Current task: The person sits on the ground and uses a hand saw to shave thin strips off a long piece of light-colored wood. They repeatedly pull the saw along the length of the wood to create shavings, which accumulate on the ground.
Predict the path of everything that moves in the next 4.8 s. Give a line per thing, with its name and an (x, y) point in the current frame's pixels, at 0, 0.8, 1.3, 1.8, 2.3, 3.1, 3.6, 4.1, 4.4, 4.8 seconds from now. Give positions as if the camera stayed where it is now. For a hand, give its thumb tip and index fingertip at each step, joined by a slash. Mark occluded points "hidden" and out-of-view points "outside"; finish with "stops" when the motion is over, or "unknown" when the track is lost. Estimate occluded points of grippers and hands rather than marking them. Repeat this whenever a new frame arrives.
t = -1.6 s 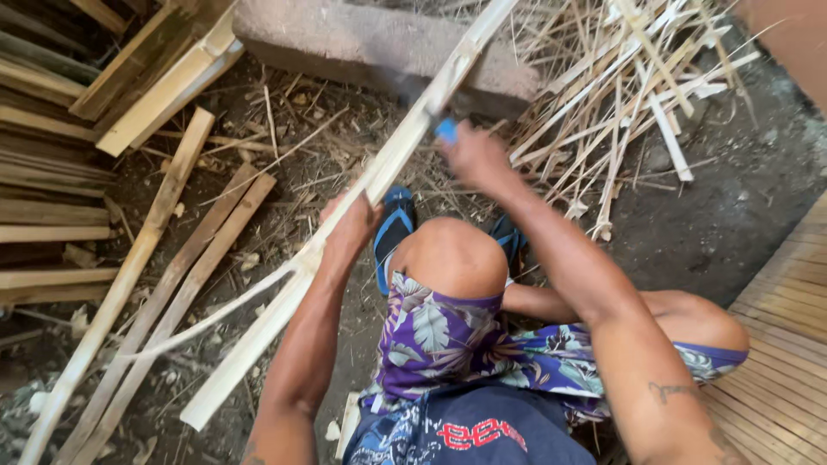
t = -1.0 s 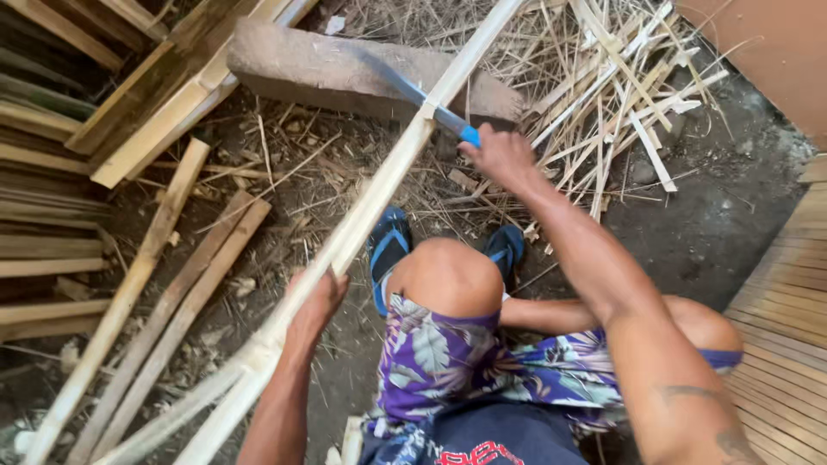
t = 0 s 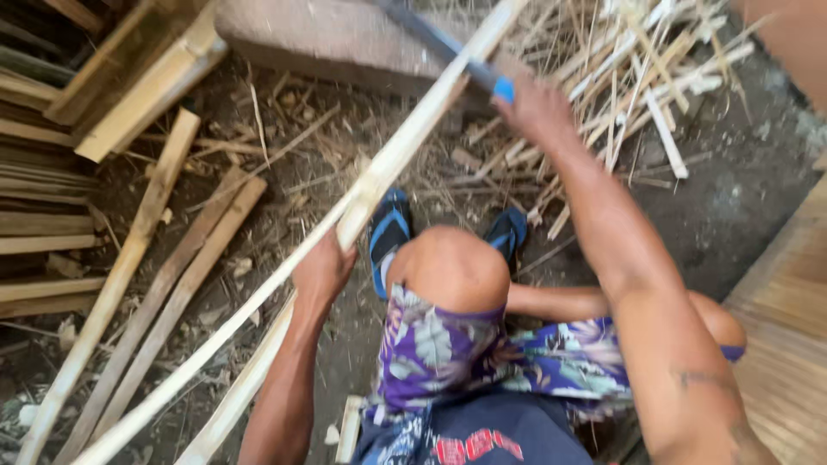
machete with blue handle: (463, 57) (477, 52) (485, 41) (484, 59) (480, 78) (456, 80) (420, 110) (367, 187) (580, 58) (518, 106)
long pale bamboo slat: (346, 232) (317, 238) (295, 249) (324, 226) (340, 211) (336, 241) (320, 248) (293, 265) (285, 258) (309, 226)
long thin flexible bamboo strip: (323, 230) (289, 254) (254, 285) (264, 274) (332, 191) (352, 260) (354, 256) (308, 309) (284, 324) (335, 232)
left hand: (358, 232)/(338, 209) (305, 287)/(285, 274) (266, 316)/(249, 293) (384, 201)/(364, 163) (398, 159)/(389, 147) (313, 290)/(294, 281) (305, 286)/(285, 275) (249, 339)/(232, 329) (228, 355)/(212, 329) (302, 250)/(302, 218)
right hand: (488, 94)/(512, 94) (487, 118)/(509, 110) (491, 120)/(502, 115) (504, 109)/(525, 104) (490, 127)/(507, 129) (472, 137)/(492, 136) (457, 150)/(481, 142) (476, 137)/(491, 136) (574, 93)/(579, 102) (508, 164)/(497, 169)

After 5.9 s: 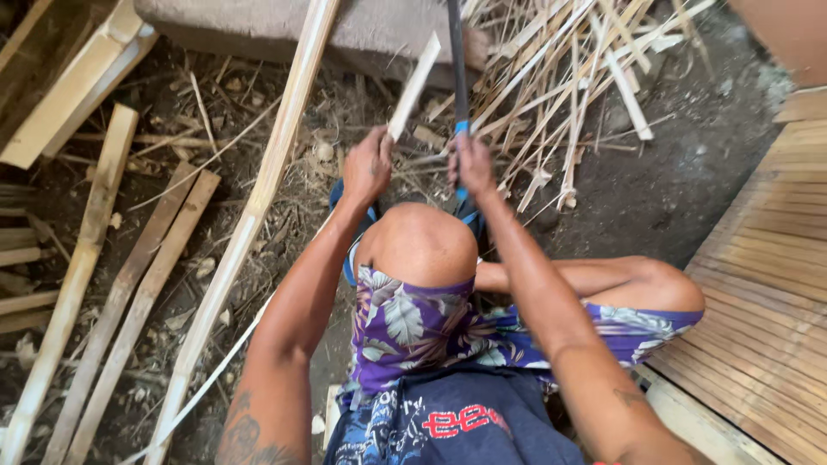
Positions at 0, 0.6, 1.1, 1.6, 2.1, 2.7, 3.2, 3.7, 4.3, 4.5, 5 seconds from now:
machete with blue handle: (459, 75) (605, 5) (523, 36) (453, 79) (452, 108) (445, 96) (448, 61) (434, 58) (374, 101) (351, 164) (384, 61)
long pale bamboo slat: (258, 209) (258, 209) (258, 209) (258, 209) (258, 209) (245, 234) (275, 258) (297, 235) (311, 233) (309, 230) (304, 235)
long thin flexible bamboo strip: (339, 213) (408, 187) (399, 117) (237, 173) hidden hidden hidden hidden hidden hidden hidden
left hand: (393, 138)/(392, 128) (319, 291)/(316, 281) (396, 124)/(397, 118) (397, 116)/(394, 122) (439, 75)/(449, 22) (266, 217)/(248, 219) (294, 246)/(288, 237) (334, 184)/(315, 160) (339, 195)/(333, 200) (335, 206)/(330, 216) (313, 237)/(310, 238)
right hand: (463, 135)/(456, 149) (556, 20)/(568, 19) (507, 90)/(502, 73) (463, 132)/(465, 137) (458, 160)/(456, 170) (454, 151)/(456, 152) (471, 117)/(488, 116) (452, 110)/(468, 118) (414, 142)/(439, 129) (414, 166)/(438, 144) (422, 134)/(446, 115)

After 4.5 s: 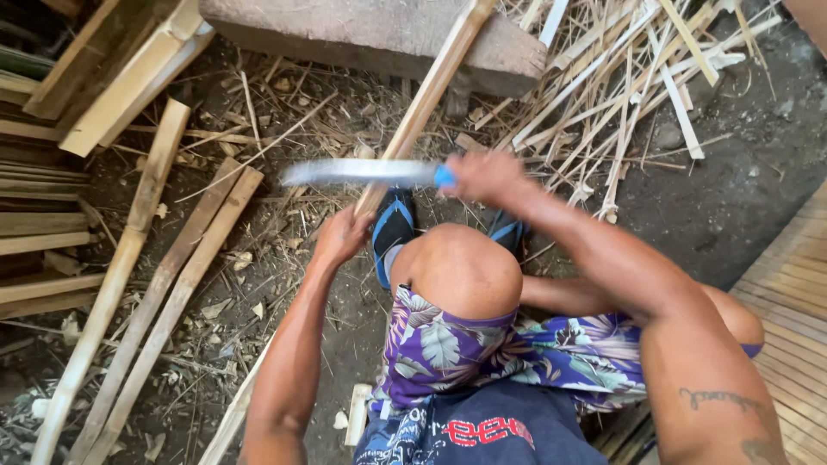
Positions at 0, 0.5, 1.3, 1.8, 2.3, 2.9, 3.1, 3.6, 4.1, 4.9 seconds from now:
machete with blue handle: (388, 172) (430, 72) (583, 17) (373, 177) (499, 47) (533, 38) (581, 37) (621, 10) (600, 36) (501, 50)
left hand: (369, 213)/(363, 222) (345, 243)/(342, 242) (308, 286)/(308, 291) (350, 206)/(349, 183) (337, 239)/(333, 222) (312, 273)/(308, 258) (317, 274)/(312, 263) (314, 286)/(307, 269) (298, 305)/(293, 297) (347, 251)/(334, 228)
right hand: (451, 178)/(477, 157) (463, 147)/(488, 128) (582, 84)/(592, 85) (436, 188)/(457, 164) (508, 106)/(528, 112) (546, 94)/(563, 92) (570, 63)/(585, 69) (591, 28)/(603, 47) (562, 64)/(575, 69) (522, 98)/(543, 105)

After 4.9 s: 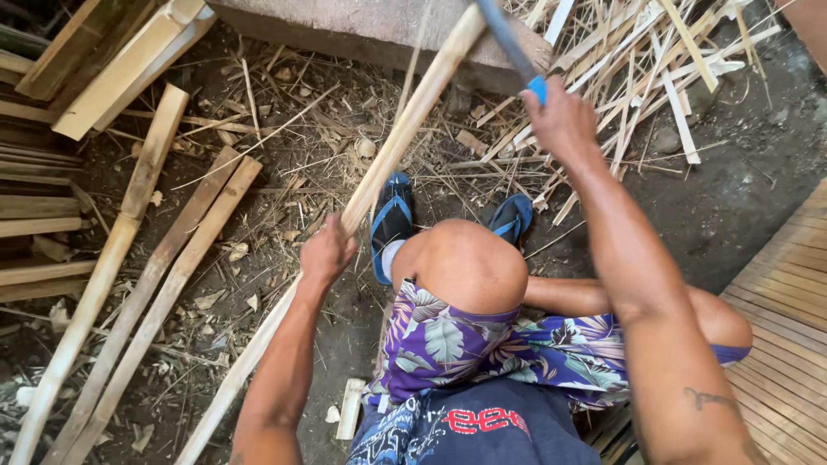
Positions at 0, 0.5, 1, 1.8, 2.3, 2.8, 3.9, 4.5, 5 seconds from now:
machete with blue handle: (509, 44) (418, 119) (415, 126) (425, 89) (408, 131) (438, 89) (472, 47) (507, 34) (457, 30)
long pale bamboo slat: (339, 232) (337, 226) (345, 227) (357, 230) (343, 231) (336, 231) (316, 215) (295, 241) (284, 269)
left hand: (347, 243)/(334, 219) (373, 200)/(362, 180) (342, 249)/(335, 229) (375, 205)/(376, 199) (336, 257)/(337, 254) (349, 229)/(349, 235) (362, 165)/(365, 162) (319, 239)/(302, 218) (304, 219)/(310, 212)
right hand: (528, 93)/(549, 101) (459, 168)/(483, 156) (483, 138)/(512, 123) (456, 156)/(480, 146) (482, 146)/(502, 131) (474, 146)/(498, 133) (478, 107)/(502, 106) (518, 82)/(541, 83) (483, 99)/(508, 77)

